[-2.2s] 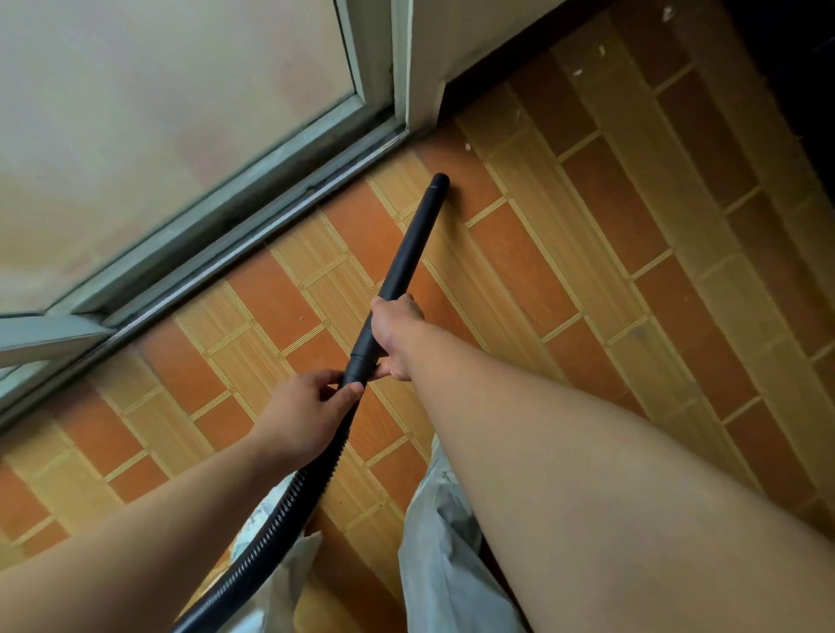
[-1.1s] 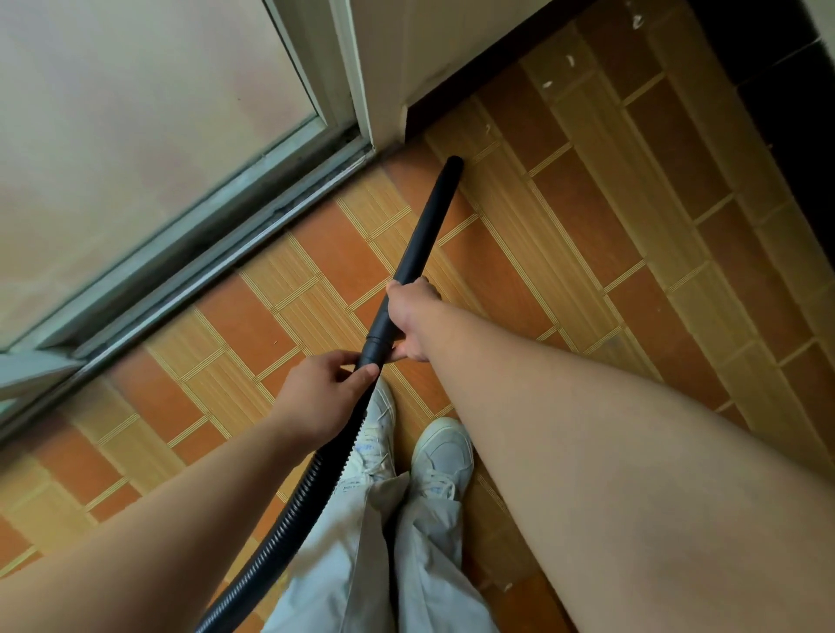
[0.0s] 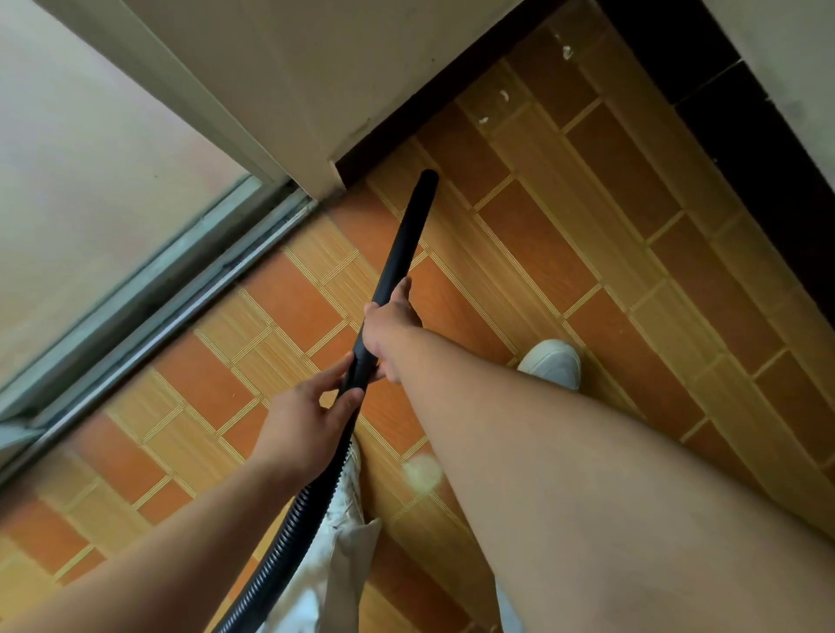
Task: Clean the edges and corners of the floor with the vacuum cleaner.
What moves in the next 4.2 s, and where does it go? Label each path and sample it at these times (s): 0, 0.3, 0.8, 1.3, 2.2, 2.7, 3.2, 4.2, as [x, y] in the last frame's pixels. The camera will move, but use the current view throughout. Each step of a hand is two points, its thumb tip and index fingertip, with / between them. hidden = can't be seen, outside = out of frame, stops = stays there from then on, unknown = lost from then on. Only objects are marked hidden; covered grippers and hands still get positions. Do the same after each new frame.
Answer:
black vacuum cleaner wand with hose: [380, 307] [394, 291] [439, 275] [458, 259] [485, 207] [502, 191] [543, 159] [573, 113]
left hand: [359, 386]/[353, 344] [378, 367]/[371, 327] [425, 349]/[419, 313] [445, 333]/[438, 298] [471, 287]/[463, 250] [493, 268]/[481, 231] [540, 241]/[524, 197] [567, 194]/[552, 148]
right hand: [371, 313]/[408, 278] [389, 296]/[422, 261] [433, 279]/[463, 248] [450, 265]/[479, 236] [477, 217]/[496, 199] [492, 204]/[509, 186] [537, 168]/[556, 151] [565, 124]/[589, 103]

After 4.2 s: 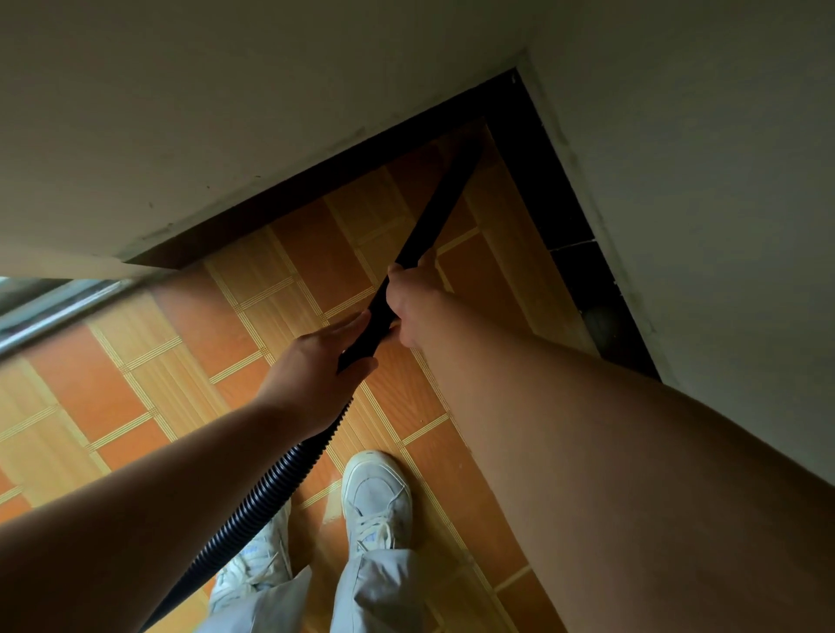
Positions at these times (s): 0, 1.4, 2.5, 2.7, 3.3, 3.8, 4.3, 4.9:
black vacuum cleaner wand with hose: [402, 265] [259, 450] [234, 459] [286, 419] [402, 315] [421, 265] [454, 345] [510, 469]
left hand: [371, 357]/[367, 301] [279, 578]/[255, 521] [248, 586]/[211, 522] [294, 540]/[264, 475] [387, 413]/[377, 354] [397, 359]/[392, 304] [418, 443]/[425, 386] [460, 560]/[478, 504]
right hand: [394, 273]/[435, 250] [256, 464]/[287, 405] [233, 465]/[267, 409] [284, 425]/[319, 373] [394, 319]/[425, 292] [404, 274]/[430, 255] [444, 350]/[469, 331] [492, 467]/[518, 447]

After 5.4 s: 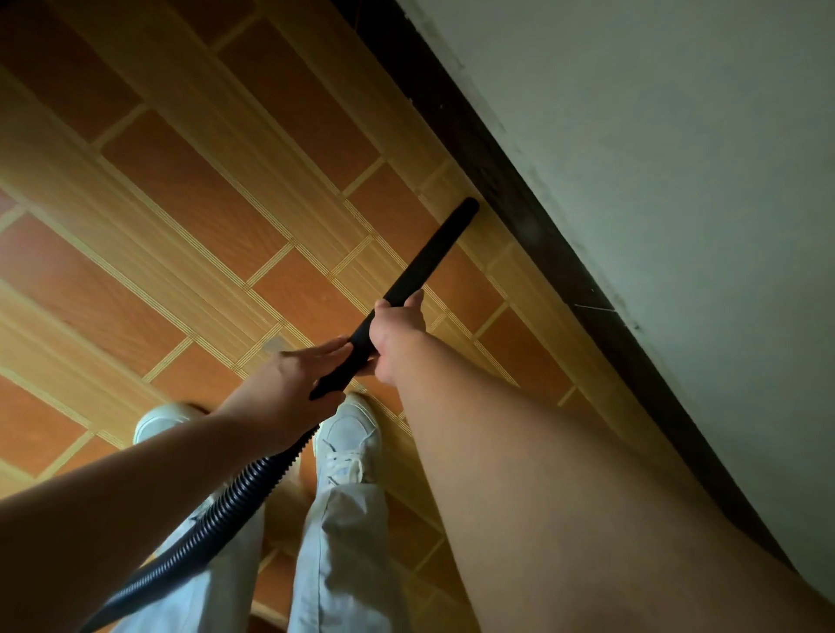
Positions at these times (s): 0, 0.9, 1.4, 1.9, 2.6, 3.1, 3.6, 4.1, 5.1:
black vacuum cleaner wand with hose: [391, 300] [478, 379] [464, 355] [480, 378] [494, 388] [470, 357] [409, 307] [320, 252] [195, 124]
left hand: [339, 394]/[352, 339] [425, 434]/[446, 412] [403, 411]/[431, 372] [416, 429]/[444, 392] [428, 439]/[458, 405] [412, 418]/[437, 382] [355, 363]/[352, 320] [275, 334]/[272, 295] [183, 245]/[145, 198]
right hand: [381, 313]/[419, 297] [465, 382]/[481, 376] [452, 355]/[474, 350] [468, 379]/[485, 376] [481, 398]/[517, 384] [459, 357]/[504, 346] [399, 295]/[402, 309] [310, 240]/[299, 273] [197, 123]/[207, 165]

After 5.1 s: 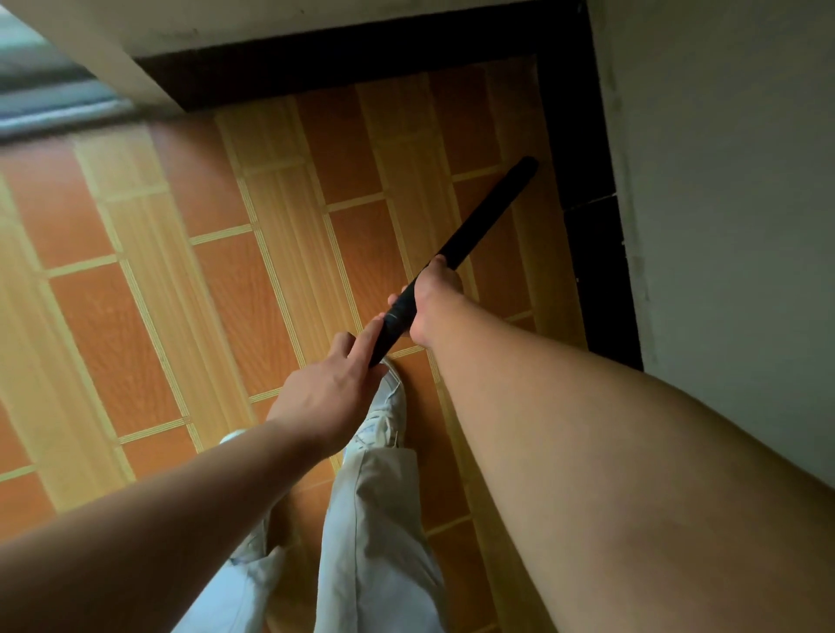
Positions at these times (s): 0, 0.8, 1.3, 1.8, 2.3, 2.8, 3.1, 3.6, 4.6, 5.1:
black vacuum cleaner wand with hose: [437, 266] [438, 217] [432, 211] [405, 233] [243, 282] [297, 262] [245, 281] [227, 301] [410, 215] [421, 262]
left hand: [384, 362]/[374, 308] [387, 326]/[375, 264] [384, 321]/[374, 257] [363, 349]/[343, 279] [248, 430]/[200, 367] [293, 401]/[248, 339] [278, 427]/[215, 365] [276, 450]/[204, 394] [386, 338]/[363, 270] [377, 382]/[361, 309]
right hand: [433, 259]/[414, 281] [432, 212]/[406, 243] [431, 206]/[403, 236] [404, 228]/[374, 260] [243, 272]/[253, 306] [295, 250]/[298, 289] [245, 276]/[262, 303] [227, 301]/[249, 324] [408, 206]/[385, 251] [420, 252]/[399, 291]

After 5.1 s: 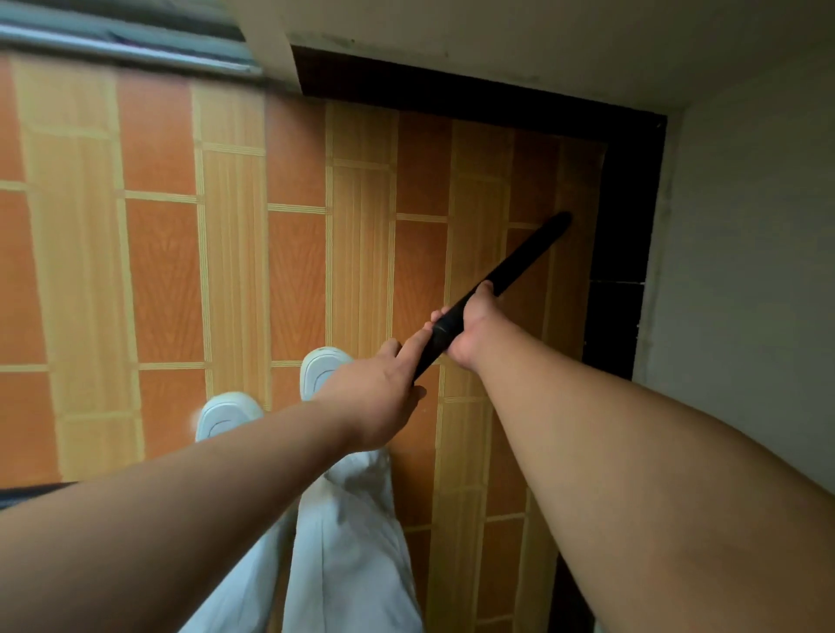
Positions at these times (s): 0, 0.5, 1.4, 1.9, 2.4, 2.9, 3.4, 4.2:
black vacuum cleaner wand with hose: [483, 292] [224, 317] outside outside outside hidden hidden hidden
left hand: [421, 383]/[424, 317] [193, 520]/[140, 414] outside outside unknown
right hand: [480, 283]/[448, 308] [233, 297]/[218, 351] outside outside outside unknown

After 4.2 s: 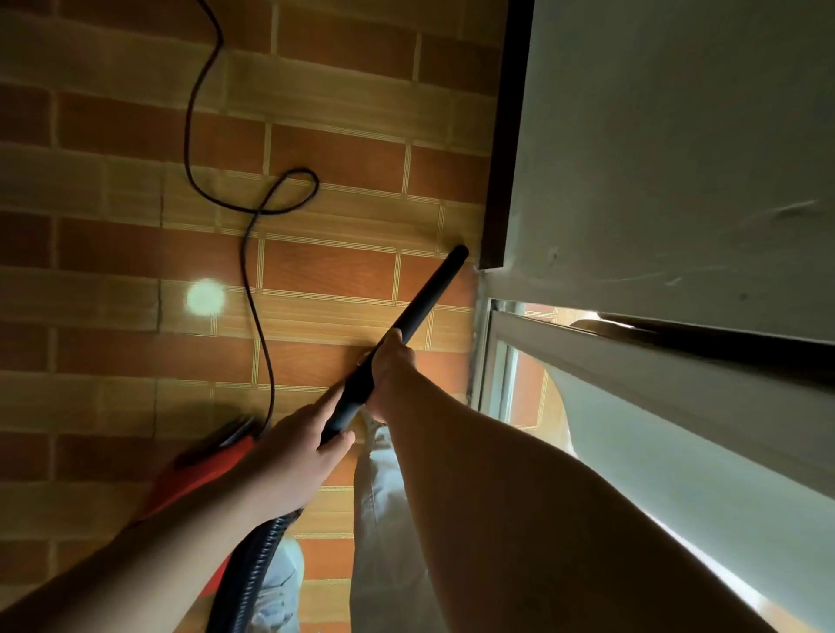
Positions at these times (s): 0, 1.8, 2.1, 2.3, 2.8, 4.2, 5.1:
black vacuum cleaner wand with hose: [394, 339] [388, 190] [379, 157] [373, 135] [390, 86] outside outside
left hand: [358, 426]/[356, 369] [346, 264]/[342, 214] unknown

